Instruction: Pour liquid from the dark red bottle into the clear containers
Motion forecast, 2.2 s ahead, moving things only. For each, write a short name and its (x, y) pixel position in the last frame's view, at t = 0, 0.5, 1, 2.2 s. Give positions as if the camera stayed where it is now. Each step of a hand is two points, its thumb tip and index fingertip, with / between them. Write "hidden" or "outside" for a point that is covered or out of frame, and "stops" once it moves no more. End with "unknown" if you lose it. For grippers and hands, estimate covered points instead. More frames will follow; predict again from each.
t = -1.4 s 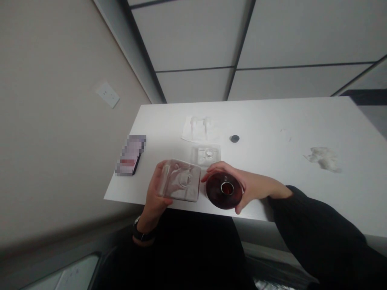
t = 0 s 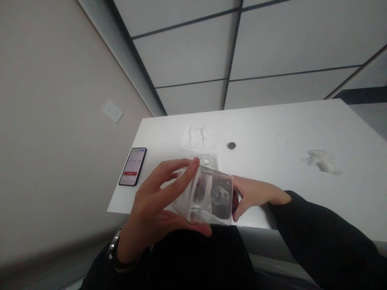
tall clear square plastic container: (203, 196) (212, 195) (224, 204) (233, 202)
left hand: (214, 238)/(203, 160) (234, 237)/(230, 159) (251, 239)/(246, 166) (256, 229)/(255, 164)
right hand: (239, 233)/(201, 185) (238, 233)/(205, 193) (230, 228)/(200, 189) unknown

